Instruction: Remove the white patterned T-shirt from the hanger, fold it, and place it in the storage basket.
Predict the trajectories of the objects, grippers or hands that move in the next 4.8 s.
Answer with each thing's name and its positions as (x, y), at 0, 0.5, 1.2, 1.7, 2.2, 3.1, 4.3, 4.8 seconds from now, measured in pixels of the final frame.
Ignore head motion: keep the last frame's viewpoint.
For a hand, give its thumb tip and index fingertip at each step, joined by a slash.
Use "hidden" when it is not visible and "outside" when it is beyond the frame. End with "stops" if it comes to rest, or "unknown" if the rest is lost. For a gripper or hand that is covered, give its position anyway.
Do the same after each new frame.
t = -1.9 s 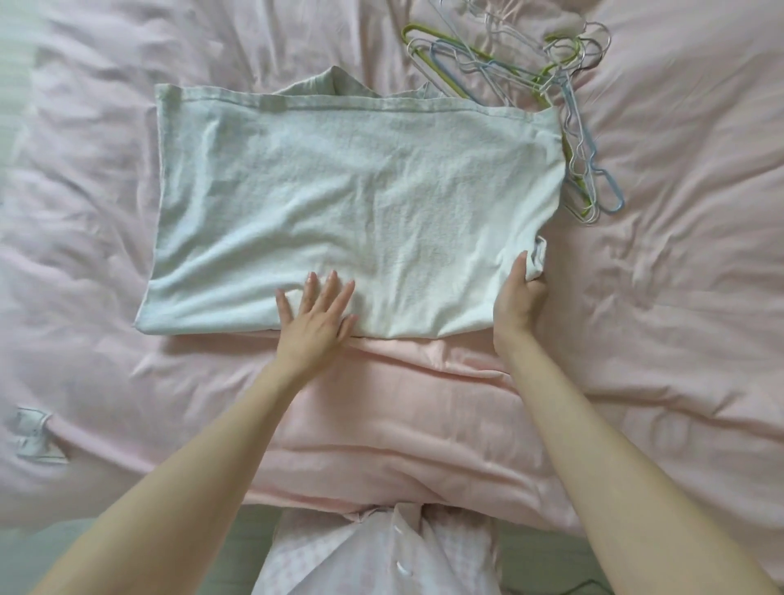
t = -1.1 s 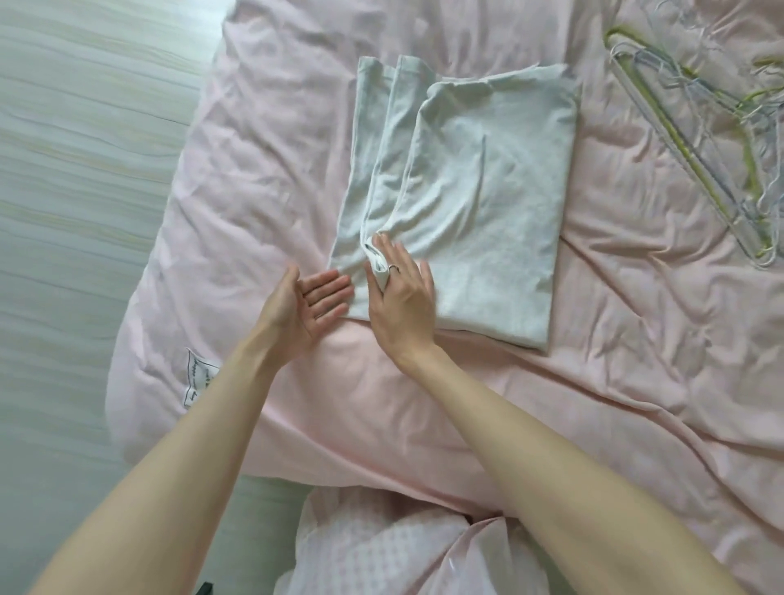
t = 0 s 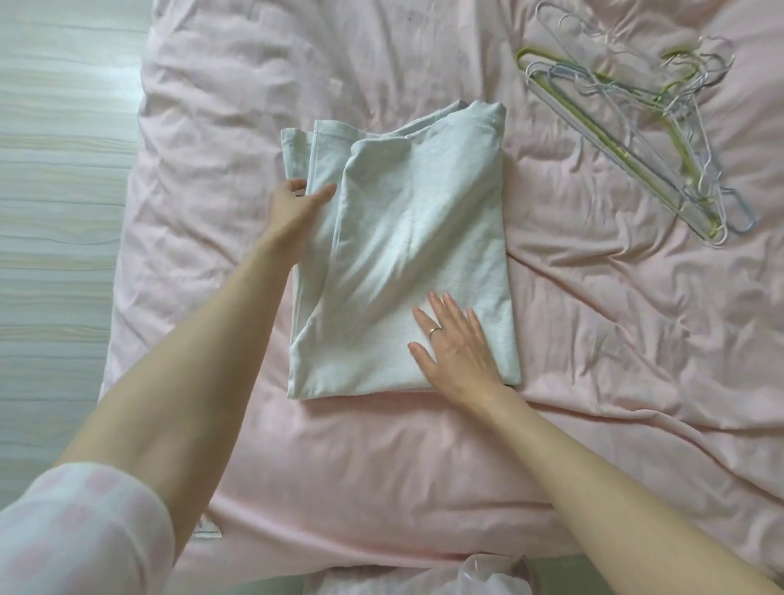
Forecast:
white T-shirt with plain side showing: (402, 255) (399, 253) (405, 251) (465, 391) (502, 391) (453, 316) outside outside
left hand: (335, 185)/(320, 188) (320, 167)/(311, 161) (358, 319)/(338, 318) (408, 497)/(396, 493) (410, 466)/(410, 476) (398, 308)/(387, 315) outside outside
right hand: (409, 337)/(415, 301) (436, 306)/(438, 275) (476, 338)/(474, 338) (568, 470)/(568, 476) (633, 406)/(651, 417) (511, 294)/(517, 297) outside outside

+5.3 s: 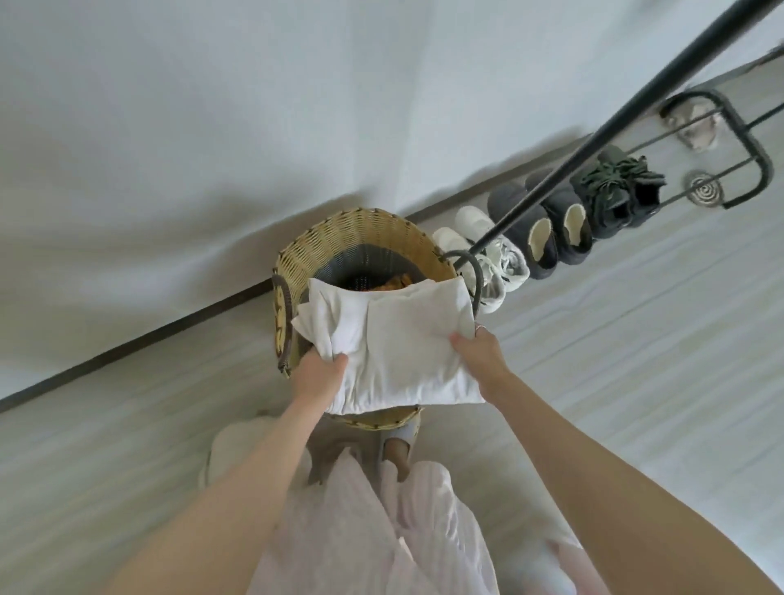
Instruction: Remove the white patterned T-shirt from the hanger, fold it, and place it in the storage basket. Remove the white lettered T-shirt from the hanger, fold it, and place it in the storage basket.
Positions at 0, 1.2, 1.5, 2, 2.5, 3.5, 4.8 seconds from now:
white T-shirt with plain side showing: (392, 346) (375, 328) (375, 328) hidden hidden hidden hidden
left hand: (339, 354)/(334, 366) (355, 301)/(359, 302) (465, 184)/(475, 176) unknown
right hand: (452, 333)/(456, 328) (421, 291)/(421, 304) (538, 236)/(528, 253) unknown

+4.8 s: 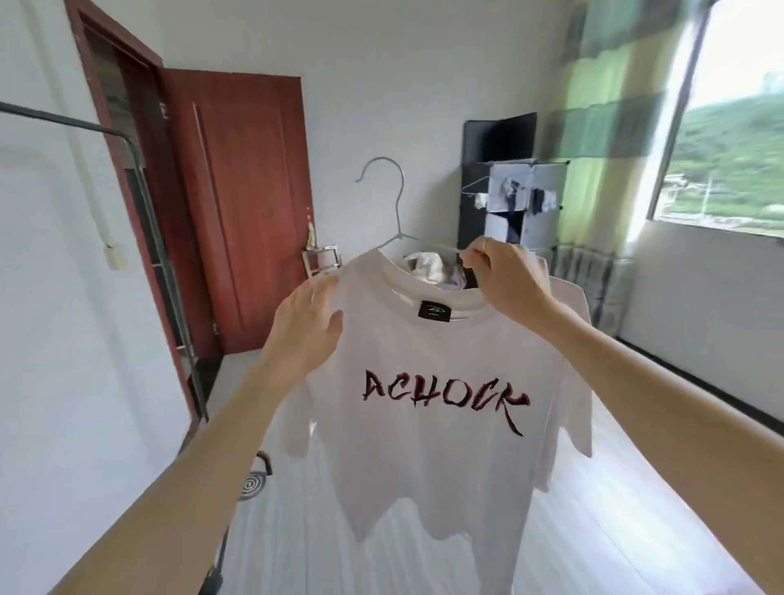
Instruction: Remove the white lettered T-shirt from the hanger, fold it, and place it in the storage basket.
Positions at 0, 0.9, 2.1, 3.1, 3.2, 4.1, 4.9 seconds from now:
left hand: (336, 308)/(334, 272) outside unknown

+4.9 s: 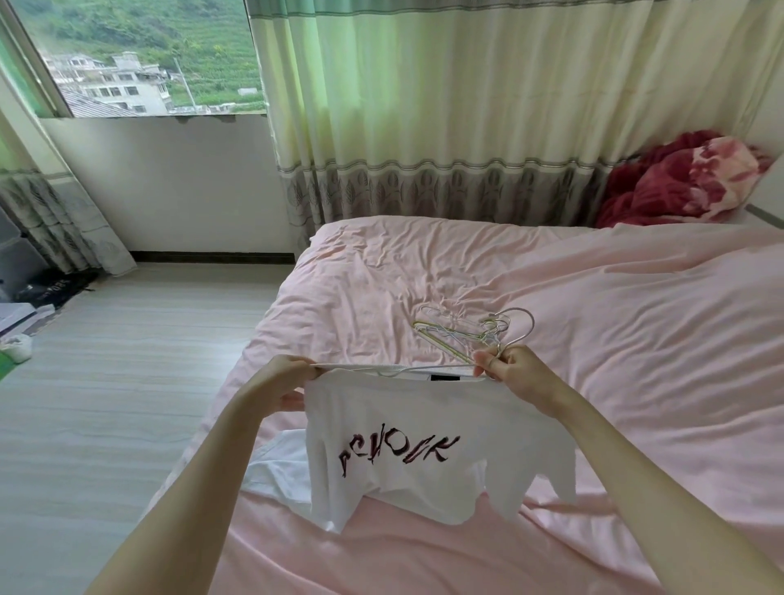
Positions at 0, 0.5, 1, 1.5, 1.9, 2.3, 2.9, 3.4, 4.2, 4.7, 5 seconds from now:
white ACHOCK lettered T-shirt: (404, 448) (405, 454) (386, 481) (371, 462) (401, 423) (408, 418) (404, 426) (389, 430) (433, 321) (420, 292) (439, 291)
white wire hanger: (459, 367) (471, 378) (422, 339) (485, 353) (481, 334) (474, 339) (467, 338) stops
left hand: (313, 376)/(330, 374) (324, 387)/(333, 382) (353, 401)/(358, 406) (360, 362)/(350, 375) (394, 338)/(389, 341) (409, 347)/(403, 353) (385, 363)/(398, 362) (363, 352)/(360, 361) (356, 188)/(364, 187) (364, 134)/(353, 145) (357, 178)/(347, 185)
right hand: (473, 353)/(476, 376) (477, 364)/(480, 388) (455, 313)/(443, 328) (492, 321)/(492, 329) (493, 331)/(491, 332) (486, 335)/(482, 344) (418, 385)/(420, 388) (436, 391)/(435, 393) (480, 212)/(512, 210) (567, 138)/(561, 144) (576, 131)/(561, 144)

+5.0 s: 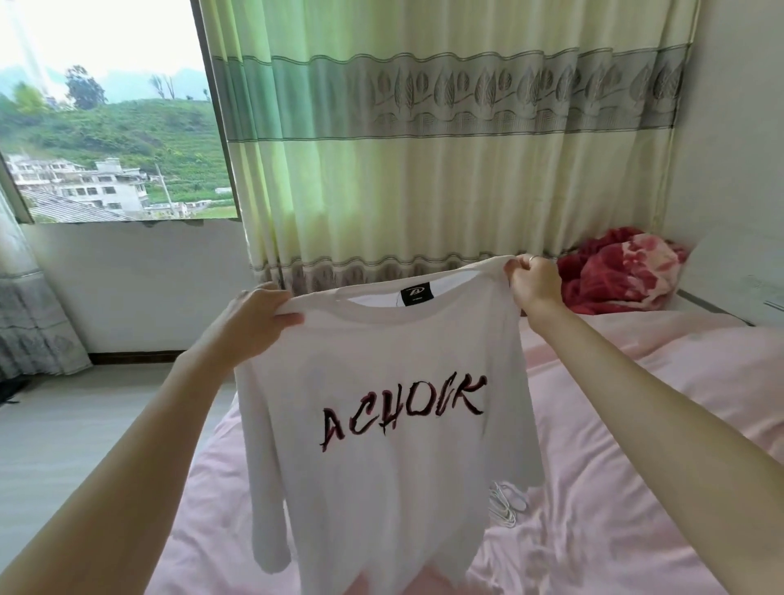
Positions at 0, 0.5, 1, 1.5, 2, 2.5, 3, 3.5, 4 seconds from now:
white ACHOCK lettered T-shirt: (392, 429) (395, 444) (399, 467) (405, 532) outside outside outside outside outside
left hand: (300, 312)/(289, 319) (276, 299)/(274, 322) (297, 396)/(290, 406) (320, 473)/(288, 462) (248, 494)/(245, 512) (283, 549)/(289, 546) (319, 532)/(326, 518) (325, 482)/(321, 479) (318, 486)/(310, 489)
right hand: (512, 261)/(500, 272) (468, 351)/(495, 328) (507, 339)/(508, 356) (508, 451)/(532, 455) (581, 429)/(616, 457) (541, 483)/(589, 514) (462, 496)/(462, 494) (448, 472)/(447, 469) (428, 462)/(437, 464)

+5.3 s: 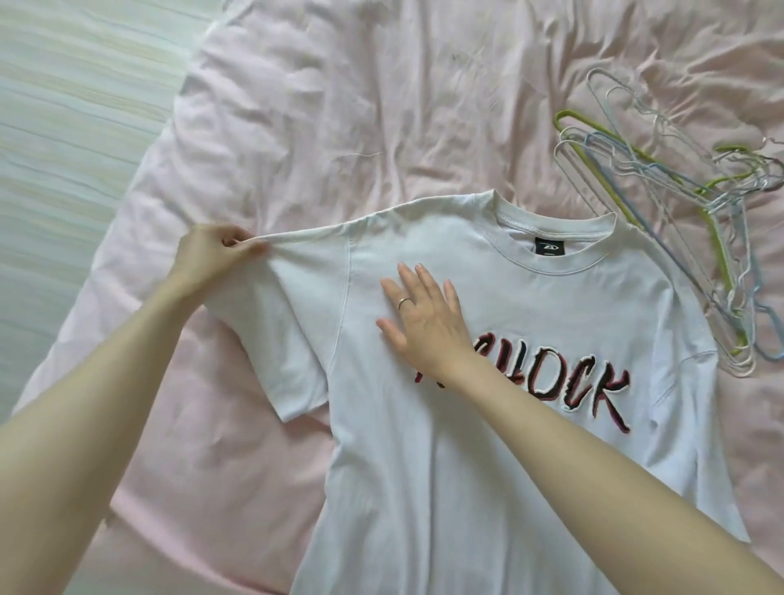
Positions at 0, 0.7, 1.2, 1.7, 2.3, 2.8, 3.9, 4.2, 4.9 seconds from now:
white ACHOCK lettered T-shirt: (508, 405) (498, 407) (501, 410) (488, 405) (489, 423) (489, 423) (548, 444) (510, 428) (544, 431)
left hand: (273, 242)/(259, 249) (197, 291)/(206, 315) (216, 341)/(214, 357) (197, 233)/(201, 235) (307, 300)/(292, 266) (570, 412)/(545, 363) (691, 460)/(638, 406) (648, 444)/(635, 403) (724, 419)/(705, 377)
right hand: (381, 314)/(385, 272) (346, 339)/(354, 295) (312, 373)/(318, 322) (325, 330)/(328, 282) (437, 340)/(441, 302) (668, 442)/(719, 413) outside (783, 441)/(773, 466) outside

